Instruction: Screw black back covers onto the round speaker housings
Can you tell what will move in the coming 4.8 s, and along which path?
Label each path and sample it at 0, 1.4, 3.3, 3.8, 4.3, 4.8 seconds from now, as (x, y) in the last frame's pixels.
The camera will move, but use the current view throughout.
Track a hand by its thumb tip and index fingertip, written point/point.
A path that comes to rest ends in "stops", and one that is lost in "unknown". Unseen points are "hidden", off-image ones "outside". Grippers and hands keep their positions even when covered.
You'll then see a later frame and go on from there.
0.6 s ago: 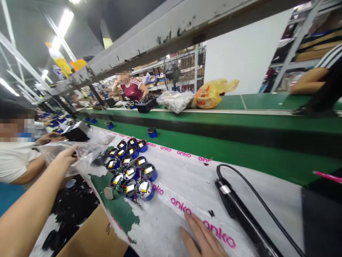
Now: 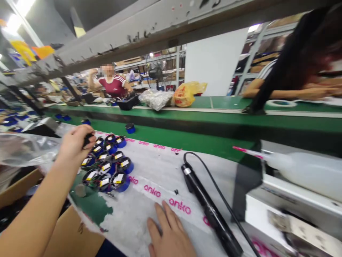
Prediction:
handful of small black plastic parts: (88, 139) (170, 163) stops
round blue speaker housing with wired circuit board: (121, 182) (121, 182) (197, 231) (199, 234) (197, 218) (192, 208)
left hand: (95, 124)/(98, 123) (139, 148)/(139, 150) (154, 190)/(155, 184) (156, 189)/(155, 191) (185, 189)/(186, 183) (183, 191)/(186, 188)
right hand: (152, 238)/(149, 220) (154, 248)/(153, 223) (194, 252)/(190, 229) (196, 222)/(192, 213) (209, 198)/(208, 193) (204, 222)/(207, 198)

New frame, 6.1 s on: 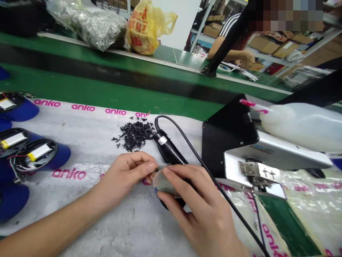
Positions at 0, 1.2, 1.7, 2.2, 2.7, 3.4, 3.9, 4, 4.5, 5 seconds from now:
round blue speaker housing with wired circuit board: (168, 187) (172, 189) (172, 192) (170, 190) (172, 192) (165, 196) (167, 198) (168, 198) (170, 200) (168, 201)
round black back cover: hidden hidden hidden hidden hidden hidden (303, 160) (313, 165) (246, 243) (232, 243)
left hand: (158, 164)/(157, 172) (176, 189)/(180, 174) (173, 189)/(183, 176) (172, 196)/(179, 174) (175, 191)/(180, 174) (183, 204)/(170, 182) unknown
right hand: (166, 188)/(162, 171) (186, 218)/(184, 191) (182, 205)/(172, 182) (182, 205)/(166, 191) (178, 199)/(171, 183) (189, 189)/(183, 164) (300, 156)/(310, 154) (306, 162)/(315, 158) (234, 245)/(247, 245) outside/(218, 215)

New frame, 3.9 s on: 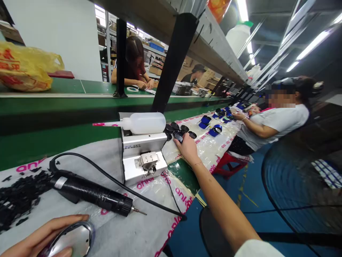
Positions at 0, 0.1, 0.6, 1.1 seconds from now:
round black back cover: (180, 136) (181, 137) (131, 227) (96, 245)
right hand: (177, 135)/(181, 131) (178, 137)/(181, 133) (132, 236)/(122, 232) outside/(81, 232)

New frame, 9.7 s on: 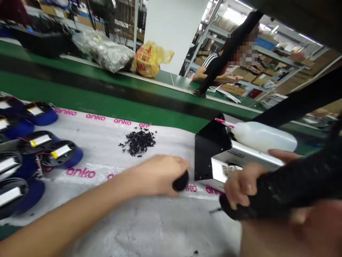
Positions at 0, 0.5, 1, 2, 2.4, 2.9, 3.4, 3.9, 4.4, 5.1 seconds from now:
round blue speaker housing with wired circuit board: (179, 182) (120, 104) stops
round blue speaker housing with wired circuit board: (17, 197) (17, 197) (126, 195) (166, 196) (166, 186) (161, 182) (168, 183) (169, 176) (163, 176) (161, 178)
black electric screwdriver: hidden (179, 168) (188, 180) (177, 162) stops
round black back cover: (181, 181) (120, 100) stops
left hand: (176, 187)/(181, 170) (122, 122)/(121, 107) (126, 210)/(155, 194) (147, 164)/(149, 164) (157, 178)/(157, 176) (153, 172)/(157, 171) (152, 184)/(171, 176) (157, 173)/(162, 169) (155, 162)/(156, 164) (153, 161)/(148, 175)

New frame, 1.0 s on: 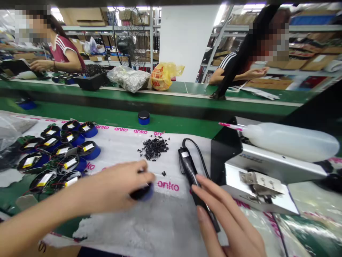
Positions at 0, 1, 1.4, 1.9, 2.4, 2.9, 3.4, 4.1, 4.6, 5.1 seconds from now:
round blue speaker housing with wired circuit board: (142, 189) (172, 193) (172, 183) (171, 182) (178, 185) (177, 178) (172, 177) (172, 180) (177, 182) (176, 186)
black electric screwdriver: (196, 182) (186, 165) stops
left hand: (141, 201)/(165, 192) (159, 166)/(162, 167) (166, 178)/(168, 176) (163, 173)/(167, 172) (164, 184)/(181, 178) (167, 174)/(172, 171) (164, 164)/(166, 166) (164, 163)/(160, 175) (179, 217)/(180, 163) (175, 201)/(183, 175)
right hand: (201, 208)/(192, 188) (165, 194)/(171, 171) (177, 176)/(174, 177) (177, 189)/(172, 181) (188, 192)/(177, 179) (184, 181)/(179, 167) (175, 187)/(168, 174) (178, 196)/(167, 178) (185, 188)/(179, 168) (188, 206)/(186, 187)

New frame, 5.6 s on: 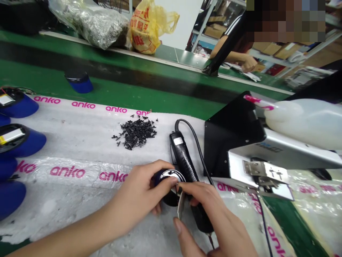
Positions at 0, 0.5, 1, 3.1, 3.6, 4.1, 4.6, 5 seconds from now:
round blue speaker housing with wired circuit board: (169, 186) (169, 189) (170, 190) hidden hidden (172, 199) stops
round black back cover: hidden hidden hidden (302, 153) outside outside (205, 226) (197, 222)
left hand: (177, 179)/(178, 177) (174, 182)/(181, 178) (168, 178)/(179, 171) unknown
right hand: (184, 214)/(178, 185) (181, 200)/(168, 180) (184, 209)/(167, 190) (279, 151)/(280, 146) outside unknown

